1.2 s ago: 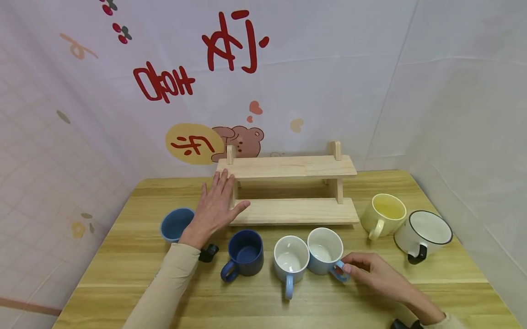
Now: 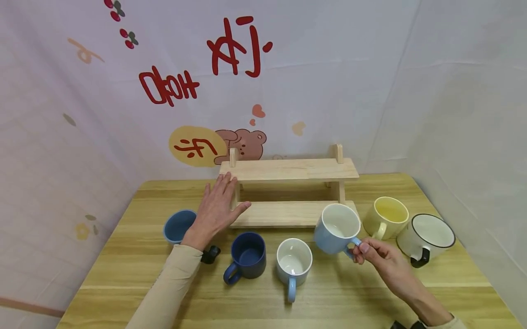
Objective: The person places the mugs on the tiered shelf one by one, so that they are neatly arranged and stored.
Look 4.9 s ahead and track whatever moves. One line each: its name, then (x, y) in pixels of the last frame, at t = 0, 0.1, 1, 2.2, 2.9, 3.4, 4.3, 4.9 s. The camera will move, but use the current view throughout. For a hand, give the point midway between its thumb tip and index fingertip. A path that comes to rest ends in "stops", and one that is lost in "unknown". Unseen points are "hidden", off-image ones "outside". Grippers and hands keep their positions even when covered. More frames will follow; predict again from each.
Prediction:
light blue mug with white interior: (338, 228) (339, 223) (349, 176) (333, 154) (327, 152) stops
right hand: (360, 254) (363, 249) (363, 201) (338, 167) (330, 162) (328, 162) (344, 191) (340, 231)

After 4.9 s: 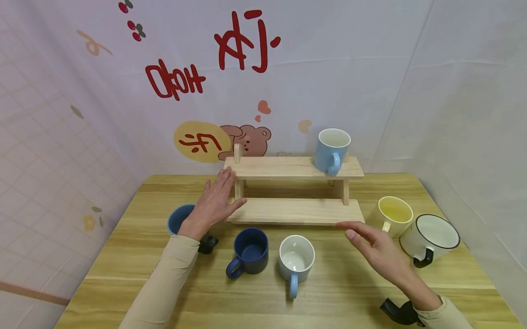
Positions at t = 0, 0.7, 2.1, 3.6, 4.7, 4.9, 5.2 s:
light blue mug with white interior: (296, 258) (296, 258) (299, 258) (304, 218) (303, 182) (301, 176) (301, 168)
right hand: (343, 230) (323, 275) (304, 297) (318, 247) (313, 208) (311, 201) (309, 191)

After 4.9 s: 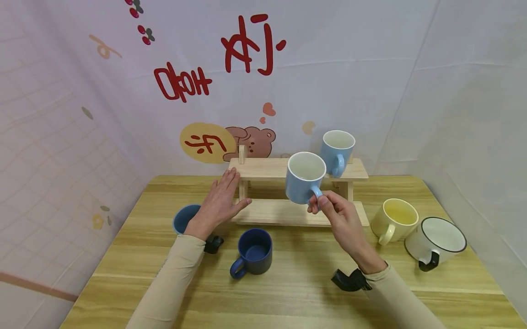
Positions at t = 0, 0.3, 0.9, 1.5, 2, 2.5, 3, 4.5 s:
light blue mug with white interior: (306, 177) (305, 169) (304, 158) (305, 154) stops
right hand: (315, 202) (313, 192) (308, 177) (306, 169) (305, 165) (309, 168) (323, 204) (323, 233)

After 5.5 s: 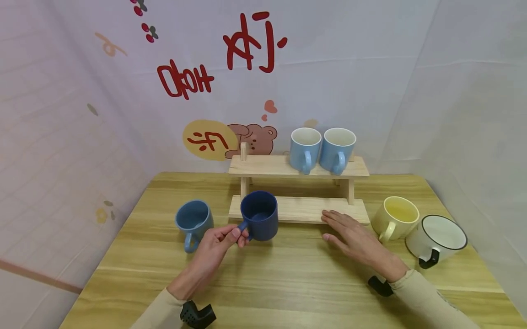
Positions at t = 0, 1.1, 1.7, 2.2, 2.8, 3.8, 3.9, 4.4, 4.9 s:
dark navy mug: (259, 216) (268, 154) (271, 149) stops
left hand: (242, 236) (265, 168) (272, 159) (273, 161) (265, 177) (211, 216) (203, 217) (174, 224) (179, 241)

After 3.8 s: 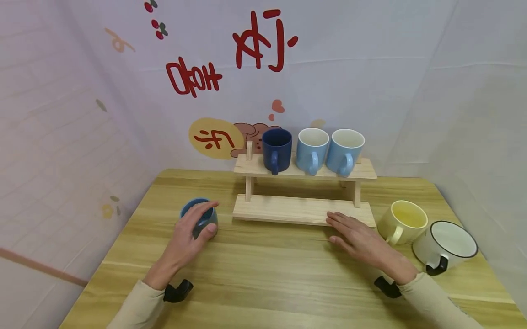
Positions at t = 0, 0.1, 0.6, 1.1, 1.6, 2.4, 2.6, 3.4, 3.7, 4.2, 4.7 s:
medium blue mug: (199, 218) (199, 218) (199, 218) (199, 218) (199, 220) (206, 214) (213, 211) (243, 202) (249, 201) (257, 197) (260, 194)
left hand: (216, 215) (208, 216) (179, 222) (183, 239) (196, 242) (196, 241) (203, 238) (235, 229) (242, 227) (253, 220) (259, 214)

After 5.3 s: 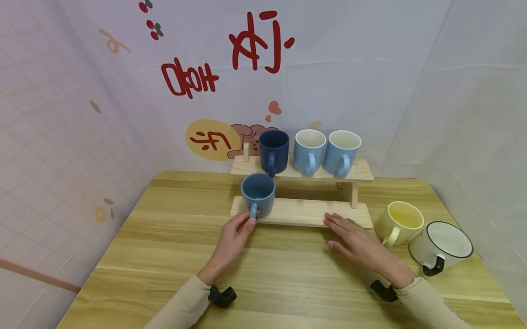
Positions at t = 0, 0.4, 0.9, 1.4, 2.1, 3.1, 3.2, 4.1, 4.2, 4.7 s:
pale yellow mug: (399, 223) (399, 223) (399, 223) (399, 223) (399, 223) (400, 223) (400, 223) (404, 219) (404, 217) (399, 212)
left hand: (256, 217) (242, 217) (238, 208) (239, 210) unknown
right hand: (328, 234) (328, 234) (328, 234) (353, 235) (403, 247) (396, 239) (394, 236) (400, 235) (401, 234) (395, 234)

